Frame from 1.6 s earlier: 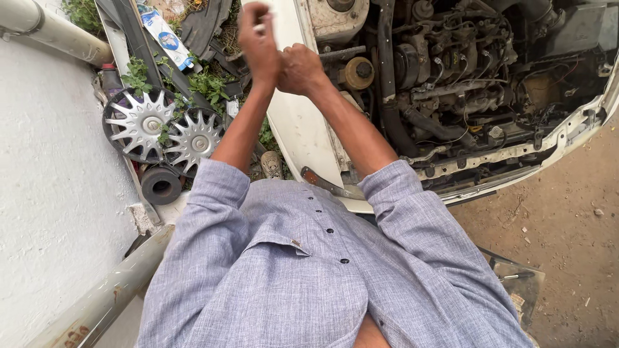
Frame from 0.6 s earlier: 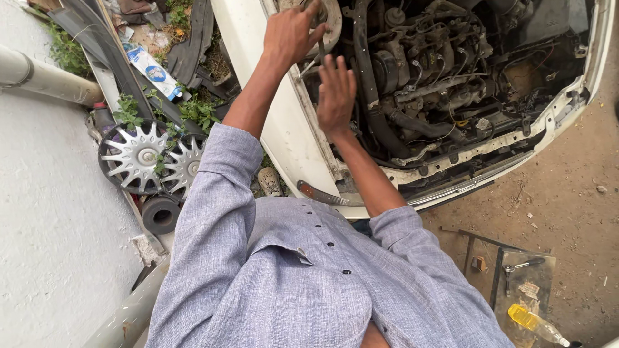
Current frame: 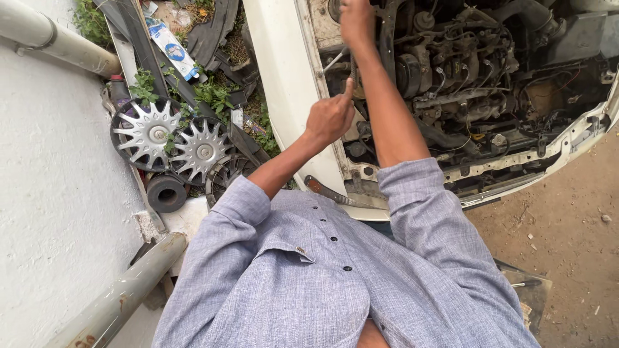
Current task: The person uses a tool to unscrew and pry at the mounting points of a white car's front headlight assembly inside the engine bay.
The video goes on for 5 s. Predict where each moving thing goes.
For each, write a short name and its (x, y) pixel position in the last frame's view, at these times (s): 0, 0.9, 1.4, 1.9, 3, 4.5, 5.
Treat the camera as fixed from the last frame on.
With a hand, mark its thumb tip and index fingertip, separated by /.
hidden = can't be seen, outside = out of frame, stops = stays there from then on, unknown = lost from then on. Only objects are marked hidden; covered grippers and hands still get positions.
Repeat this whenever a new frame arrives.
T-handle socket wrench: (346, 52) (330, 55) (320, 57) (327, 59) (338, 64) (343, 40) (387, 154)
left hand: (349, 103)/(346, 76) (298, 28)/(300, 13) (335, 29)/(335, 18) (305, 40)/(298, 34) (351, 151)/(345, 153) (317, 185)/(313, 178) (319, 111)/(319, 96)
right hand: (350, 6)/outside (283, 86)/(274, 81) (306, 94)/(298, 86) (350, 68)/(360, 52) (339, 77)/(340, 58) (351, 40)/(358, 41) (392, 162)/(397, 160)

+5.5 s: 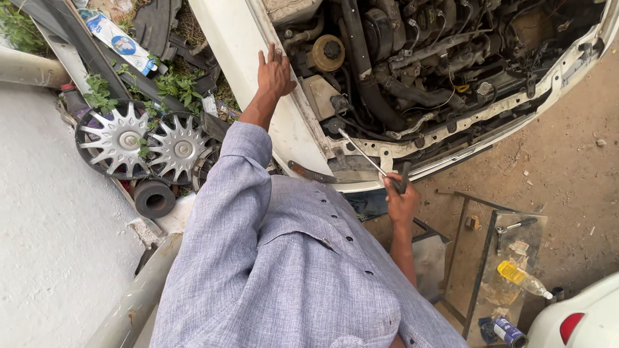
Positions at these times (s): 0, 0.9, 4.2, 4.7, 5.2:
T-handle socket wrench: (379, 168) (381, 16) hidden hidden outside
left hand: (291, 83)/(283, 57) (310, 127)/(305, 115) unknown
right hand: (386, 179)/(388, 175) (386, 21)/(398, 11) unknown

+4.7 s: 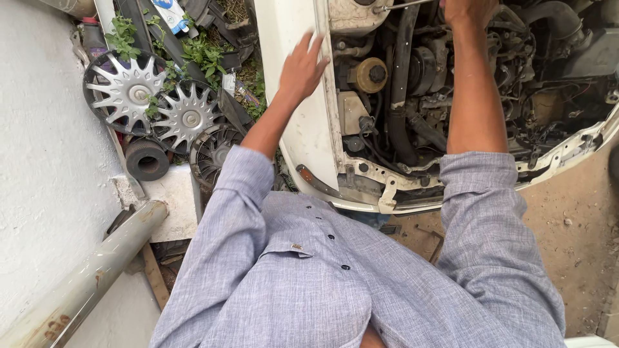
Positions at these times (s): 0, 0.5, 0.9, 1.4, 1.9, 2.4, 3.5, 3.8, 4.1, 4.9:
T-handle socket wrench: hidden (395, 17) (339, 47) (334, 47) (329, 48) (329, 47) (328, 39) (328, 38) (342, 38) hidden
left hand: (326, 61)/(319, 37) (227, 172)/(221, 167) (224, 170)/(219, 164) (226, 168)/(221, 163) (227, 169)/(222, 163) (228, 168)/(223, 162) (276, 119)/(275, 100) (324, 73)/(311, 37) (335, 43)/(333, 32) (342, 54)/(343, 48)

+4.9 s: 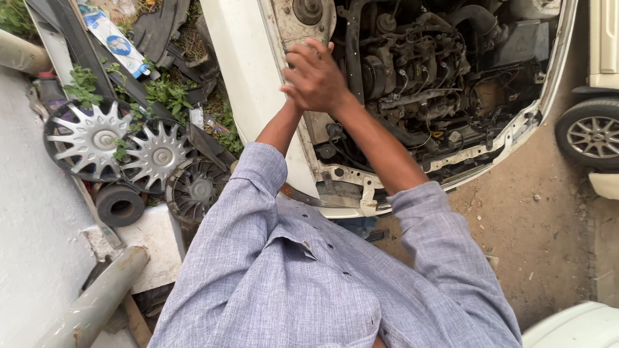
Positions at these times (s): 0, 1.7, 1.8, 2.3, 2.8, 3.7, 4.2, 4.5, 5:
T-handle socket wrench: hidden (332, 86) (325, 75) (324, 74) (323, 73) (271, 48) (239, 32) (295, 55) (339, 190)
left hand: (330, 71)/(329, 67) (341, 77)/(341, 78) (340, 69)/(337, 73) (333, 62)/(326, 65) (337, 64)/(330, 71) (322, 76)/(319, 75) (319, 44)/(317, 53) (313, 51)/(306, 70) (349, 204)/(346, 198)

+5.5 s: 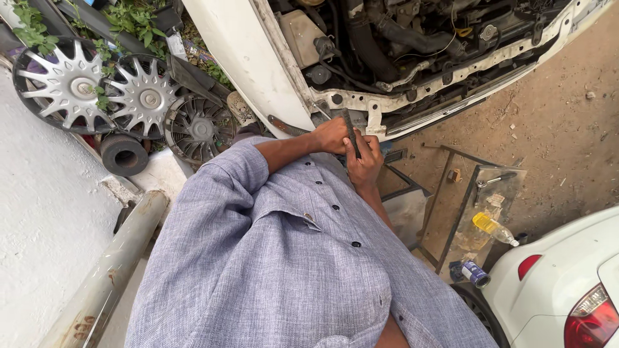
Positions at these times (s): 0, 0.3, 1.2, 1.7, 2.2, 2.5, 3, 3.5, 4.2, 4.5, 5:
T-handle socket wrench: (346, 132) (347, 132) (348, 139) (350, 109) (319, 128) (323, 108) (320, 108) (317, 107) (328, 117) (333, 121) (317, 113)
left hand: (354, 145)/(350, 139) (353, 143)/(347, 138) (352, 136)/(344, 134) (337, 112)/(331, 119) (332, 107)/(326, 115) (335, 99)/(326, 108) (339, 103)/(332, 105) (335, 93)/(323, 106) (326, 96)/(327, 92) (334, 111)/(333, 106) (326, 104)/(316, 111)
right hand: (346, 141)/(355, 128) (346, 140)/(354, 128) (360, 93)/(359, 84) (314, 167)/(330, 139) (322, 89)/(333, 49) (326, 138)/(347, 95) (273, 81)/(280, 36) (352, 103)/(360, 66) (286, 67)/(271, 32) (289, 91)/(269, 75) (316, 162)/(327, 113)

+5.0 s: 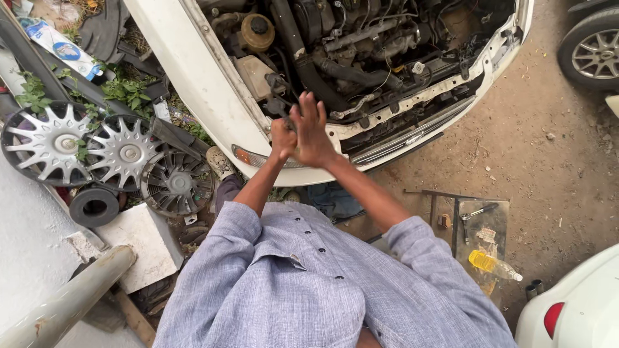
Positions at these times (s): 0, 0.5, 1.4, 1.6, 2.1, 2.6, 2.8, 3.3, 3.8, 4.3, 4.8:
T-handle socket wrench: (288, 120) (270, 114) (299, 127) (302, 104) (295, 108) (284, 106) (297, 115) (309, 130) (307, 131) (310, 124) (312, 120)
left hand: (301, 120)/(293, 127) (281, 105)/(279, 110) (313, 122)/(312, 123) (314, 112)/(310, 114) (302, 107)/(297, 106) (302, 109)/(298, 113) (307, 120)/(306, 119) (301, 130)/(299, 112) (313, 157)/(294, 117) (295, 144)/(308, 111) (295, 131)/(299, 127)
right hand: (281, 156)/(290, 108) (257, 83)/(272, 43) (312, 97)/(329, 76) (296, 129)/(321, 99) (240, 105)/(238, 78) (314, 83)/(314, 72) (306, 111)/(304, 92) (308, 128)/(301, 121) (306, 129)/(310, 127) (310, 130)/(315, 128) (312, 126)/(329, 114)

